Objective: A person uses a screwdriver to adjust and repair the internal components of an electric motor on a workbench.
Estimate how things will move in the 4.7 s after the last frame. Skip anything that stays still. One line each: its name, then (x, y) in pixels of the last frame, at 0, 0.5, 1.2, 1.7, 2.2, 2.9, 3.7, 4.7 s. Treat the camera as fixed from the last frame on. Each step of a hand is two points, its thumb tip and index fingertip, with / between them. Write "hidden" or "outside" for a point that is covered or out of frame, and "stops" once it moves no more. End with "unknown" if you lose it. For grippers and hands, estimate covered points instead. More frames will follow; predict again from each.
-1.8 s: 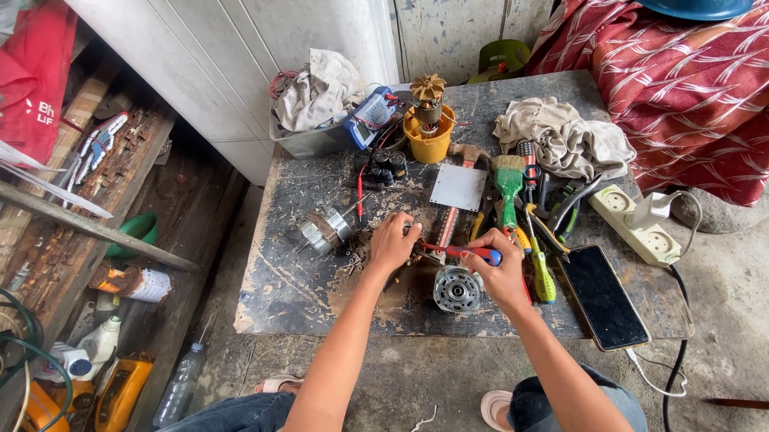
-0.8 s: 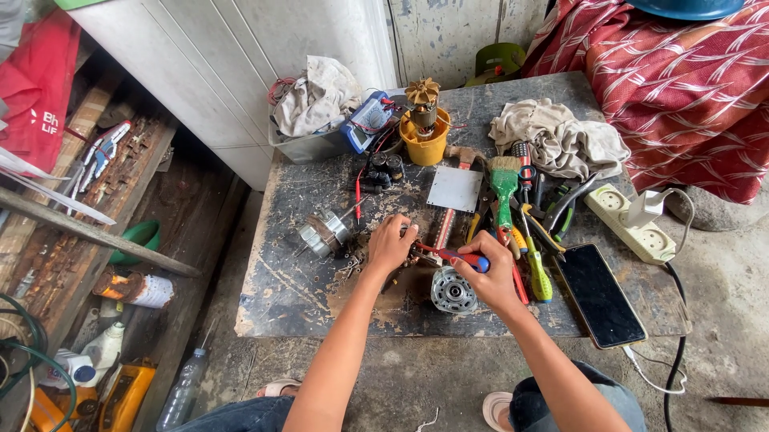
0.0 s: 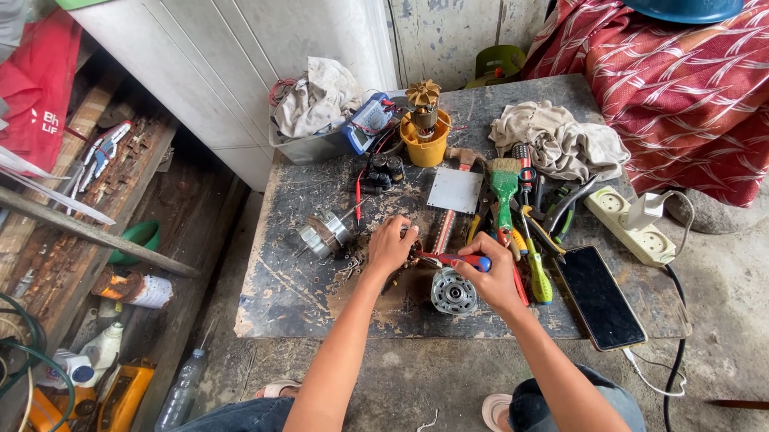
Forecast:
right hand: (456, 261)/(464, 254) (461, 258)/(468, 253) (460, 261)/(466, 254) (459, 259)/(465, 254) (452, 268)/(457, 261) (453, 264)/(458, 258) (446, 268)/(451, 264) (457, 261)/(463, 255)

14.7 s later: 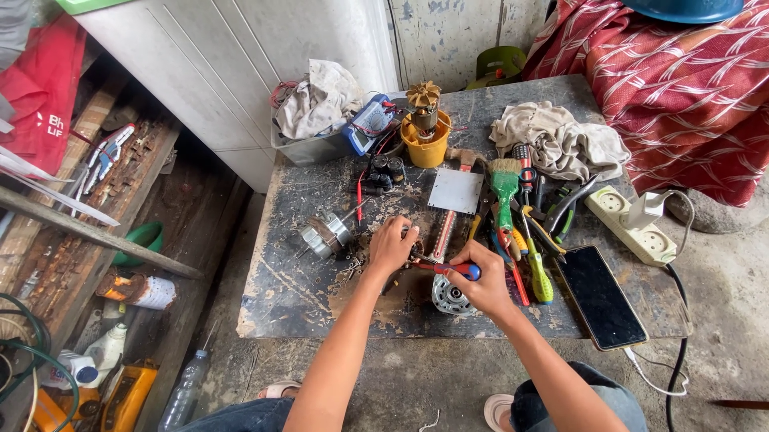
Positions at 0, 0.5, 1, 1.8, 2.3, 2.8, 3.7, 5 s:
red and blue handled pliers: (449, 269) (448, 268) (451, 267) (452, 266) (452, 267) (459, 253) (457, 259) (452, 262)
right hand: (448, 270)/(454, 265) (448, 272)/(453, 267) (451, 269)/(457, 264) (452, 269)/(459, 263) (452, 267)/(459, 261) (459, 254)/(467, 249) (461, 260)/(466, 255) (454, 264)/(460, 259)

